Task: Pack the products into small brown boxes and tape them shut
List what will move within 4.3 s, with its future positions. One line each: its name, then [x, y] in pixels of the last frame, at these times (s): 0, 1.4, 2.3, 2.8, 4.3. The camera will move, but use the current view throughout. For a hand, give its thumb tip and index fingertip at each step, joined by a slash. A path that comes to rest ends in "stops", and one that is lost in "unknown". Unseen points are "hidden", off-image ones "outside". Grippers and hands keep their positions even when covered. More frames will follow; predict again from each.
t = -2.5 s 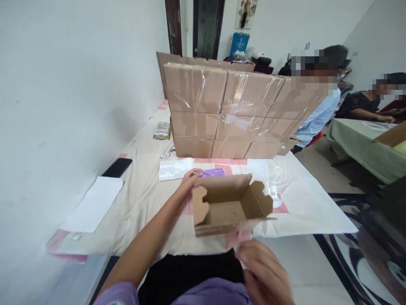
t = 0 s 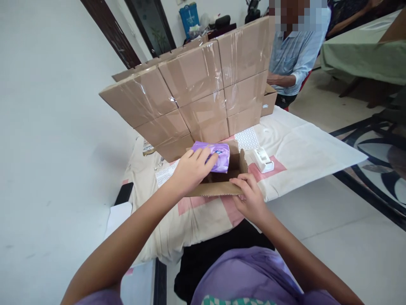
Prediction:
small brown cardboard box: [216, 174] [209, 166] stops
left hand: [204, 163]/[213, 155] [193, 161]/[184, 147] [217, 174]/[218, 166] [272, 164]/[263, 144] [240, 180]/[241, 181]
right hand: [237, 189]/[228, 179] [233, 159]/[233, 137] [238, 161]/[232, 154] [273, 149]/[270, 158] [241, 183]/[242, 188]

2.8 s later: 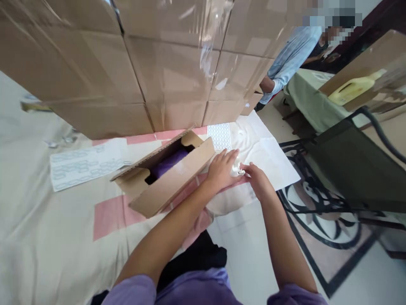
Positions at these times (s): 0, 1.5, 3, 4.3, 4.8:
small brown cardboard box: [166, 174] [166, 174] [157, 165] [172, 162] [172, 162]
white sheet of rectangular labels: [89, 164] [89, 164] [89, 164] [69, 166] [51, 175]
piece of clear tape: hidden [212, 204] [160, 165] [167, 161] [167, 161]
left hand: [242, 174]/[239, 150] [213, 207]/[213, 207] [159, 196]/[153, 142] [38, 190]/[14, 174] [80, 189]/[74, 172]
right hand: [248, 160]/[241, 167] [212, 207]/[211, 212] [166, 163]/[168, 149] [66, 185]/[75, 182] [69, 187]/[83, 176]

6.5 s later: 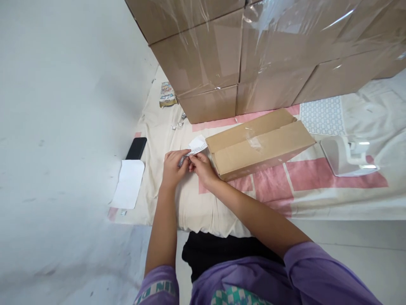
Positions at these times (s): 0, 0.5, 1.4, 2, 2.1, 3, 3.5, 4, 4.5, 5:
small brown cardboard box: [259, 144] [259, 144] [259, 144] [259, 144] [259, 144] [259, 144] [263, 152] [262, 154] [267, 154] [255, 153]
white sheet of rectangular labels: [193, 148] [182, 148] [188, 145] [190, 146] [186, 147] [184, 154] stops
piece of clear tape: [254, 141] [254, 141] [254, 141] [254, 141] [254, 141] [254, 141] [275, 146] [268, 150] [268, 152] [257, 153]
small white label sticker: hidden hidden [186, 157] [203, 184] [201, 168] [236, 220] [276, 161] [310, 112] [337, 99] [308, 114]
left hand: [187, 158]/[191, 152] [186, 161]/[187, 162] [180, 156]/[179, 147] [181, 149]/[177, 144] [183, 154]/[181, 146] [197, 156]/[199, 153] [268, 135]/[260, 139] [253, 126]/[250, 137] [254, 131]/[256, 115] [244, 131]/[262, 121]
right hand: [188, 155]/[191, 158] [189, 154]/[192, 159] [185, 159]/[188, 157] [198, 185]/[194, 186] [198, 174]/[194, 163] [234, 208]/[240, 217] [317, 116]/[320, 118] [309, 118]/[318, 116] [334, 113]/[341, 107] [321, 110]/[318, 112]

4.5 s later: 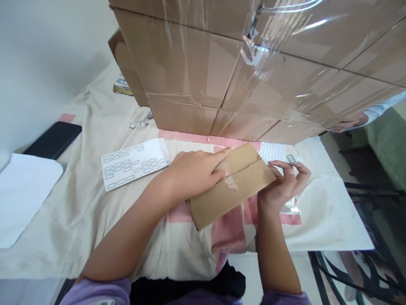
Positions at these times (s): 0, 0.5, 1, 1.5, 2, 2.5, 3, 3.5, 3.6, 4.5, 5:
small brown cardboard box: [230, 185] [219, 181] [205, 166] [187, 157] [182, 163] [186, 161] [189, 161] [189, 159] [189, 159] [189, 161] [185, 162]
piece of clear tape: [230, 181] [220, 181] [199, 165] [174, 153] [171, 157] [175, 158] [182, 161] stops
small white label sticker: [291, 158] [270, 164] [250, 170] [239, 189] [234, 187] [231, 187] [228, 185] [229, 182] [229, 181] hidden hidden
left hand: [224, 168]/[229, 149] [215, 167]/[233, 158] [207, 149]/[212, 142] [192, 143]/[194, 128] [192, 146]/[193, 133] [192, 148]/[195, 133] [200, 151]/[201, 138] [199, 152]/[202, 140] [200, 151]/[202, 140] [199, 152]/[202, 141] [197, 152]/[199, 140]
right hand: [287, 170]/[292, 166] [279, 164]/[276, 162] [259, 172]/[255, 173] [239, 190]/[243, 189] [234, 192]/[236, 187] [229, 187]/[233, 186] [228, 185]/[230, 181] [228, 183]/[231, 182] [228, 182]/[232, 183] [227, 182]/[230, 183] [236, 178]/[237, 179]

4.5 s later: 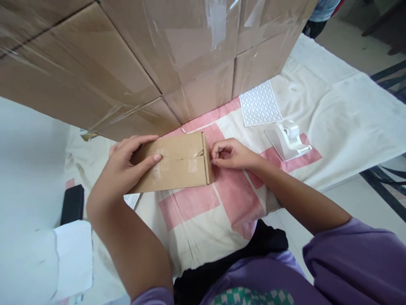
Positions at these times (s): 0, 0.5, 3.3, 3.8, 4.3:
small brown cardboard box: hidden hidden [68, 101] outside [5, 299]
teal and gold product pouch: hidden hidden [72, 124] outside outside
left hand: [158, 154]/[160, 141] [157, 155]/[158, 141] [85, 129]/[84, 131] outside [149, 304]/outside
right hand: [211, 163]/[215, 161] [213, 155]/[218, 154] [53, 116]/[58, 105] outside/[11, 123] [105, 290]/[125, 267]

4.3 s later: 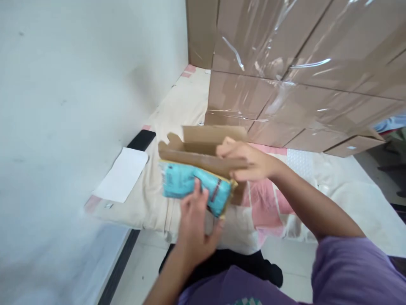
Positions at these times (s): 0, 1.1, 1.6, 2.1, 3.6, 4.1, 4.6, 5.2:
small brown cardboard box: [206, 157] [268, 182] [265, 183] [261, 182] [255, 178] [246, 181] stops
teal and gold product pouch: [197, 187] hidden [268, 191] [248, 179] stops
right hand: [240, 183]/[253, 180] [336, 198]/[329, 183] [330, 191]/[328, 177] [332, 206]/[296, 193] [369, 208]/[357, 202] [337, 198]/[327, 199] [329, 195]/[330, 200] [321, 207]/[324, 216]

